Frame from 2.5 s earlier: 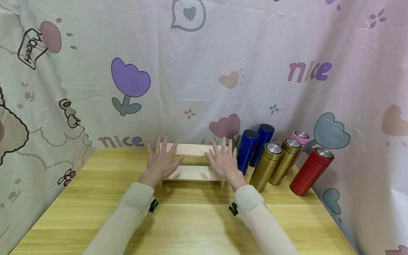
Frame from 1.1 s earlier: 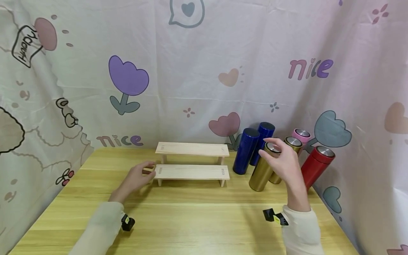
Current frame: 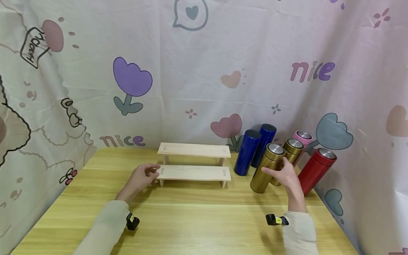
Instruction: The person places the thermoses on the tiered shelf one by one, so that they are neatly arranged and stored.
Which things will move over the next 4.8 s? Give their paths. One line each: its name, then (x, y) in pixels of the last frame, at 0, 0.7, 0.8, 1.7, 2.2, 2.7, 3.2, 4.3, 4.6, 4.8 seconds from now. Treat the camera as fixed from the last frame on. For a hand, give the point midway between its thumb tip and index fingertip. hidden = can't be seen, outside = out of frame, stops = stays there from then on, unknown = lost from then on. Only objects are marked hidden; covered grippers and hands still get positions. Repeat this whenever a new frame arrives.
gold thermos: (267, 168) (267, 168) (267, 168) (254, 160) (242, 150) (229, 143) (218, 137) (191, 125) (186, 124) (183, 125)
right hand: (268, 164) (266, 166) (266, 166) (251, 157) (239, 147) (225, 139) (213, 134) (185, 120) (181, 119) (177, 120)

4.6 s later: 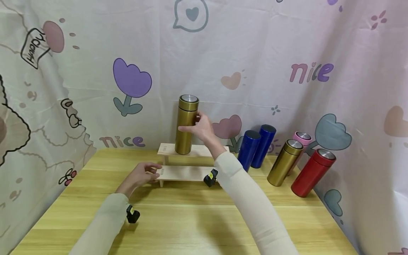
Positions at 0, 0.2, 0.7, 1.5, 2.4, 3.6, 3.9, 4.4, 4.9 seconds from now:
gold thermos: (186, 125) (183, 125) (179, 126) stops
right hand: (180, 120) (177, 121) (174, 120) (171, 122) (180, 126) (221, 136) (234, 135) (255, 142) (253, 149)

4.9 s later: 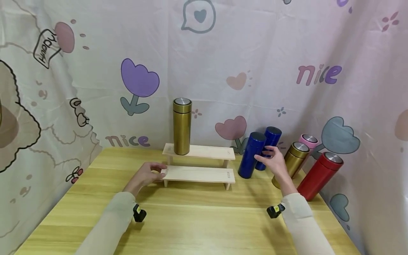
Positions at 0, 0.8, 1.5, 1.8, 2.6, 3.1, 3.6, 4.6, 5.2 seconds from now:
blue thermos: (252, 155) (252, 155) (252, 155) (252, 154) (252, 155) (252, 154) (254, 147) (241, 130) (226, 127)
right hand: (259, 151) (251, 156) (249, 157) (250, 157) (249, 157) (250, 154) (253, 147) (239, 128) (222, 128)

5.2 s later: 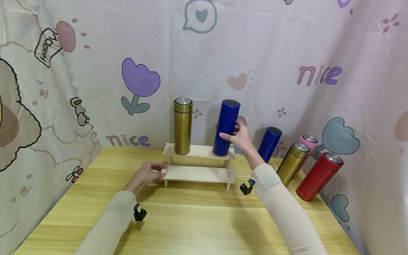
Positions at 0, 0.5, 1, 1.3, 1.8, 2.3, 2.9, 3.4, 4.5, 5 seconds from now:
blue thermos: (226, 127) (220, 127) (214, 128) (211, 128) stops
right hand: (222, 128) (216, 126) (209, 127) (207, 128) (205, 128) (204, 130) (204, 131) (210, 135) (264, 147) (288, 153)

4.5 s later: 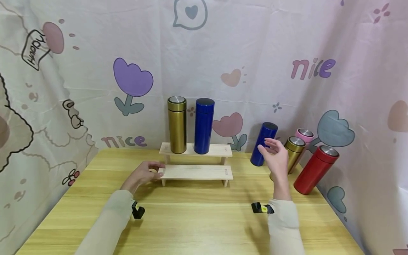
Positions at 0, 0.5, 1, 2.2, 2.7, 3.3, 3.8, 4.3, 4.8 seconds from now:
gold thermos: (289, 159) (289, 159) (289, 159) (285, 160) (275, 155) (263, 144) (251, 131) (238, 127) (230, 126)
right hand: (260, 143) (284, 148) (295, 156) (282, 165) (272, 160) (260, 149) (249, 135) (234, 132) (226, 130)

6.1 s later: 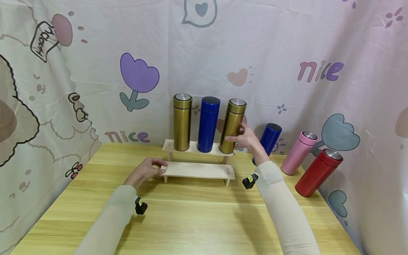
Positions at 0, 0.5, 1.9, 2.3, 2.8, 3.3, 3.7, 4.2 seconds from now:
right hand: (228, 130) (230, 132) (269, 151) (268, 148) (266, 145) stops

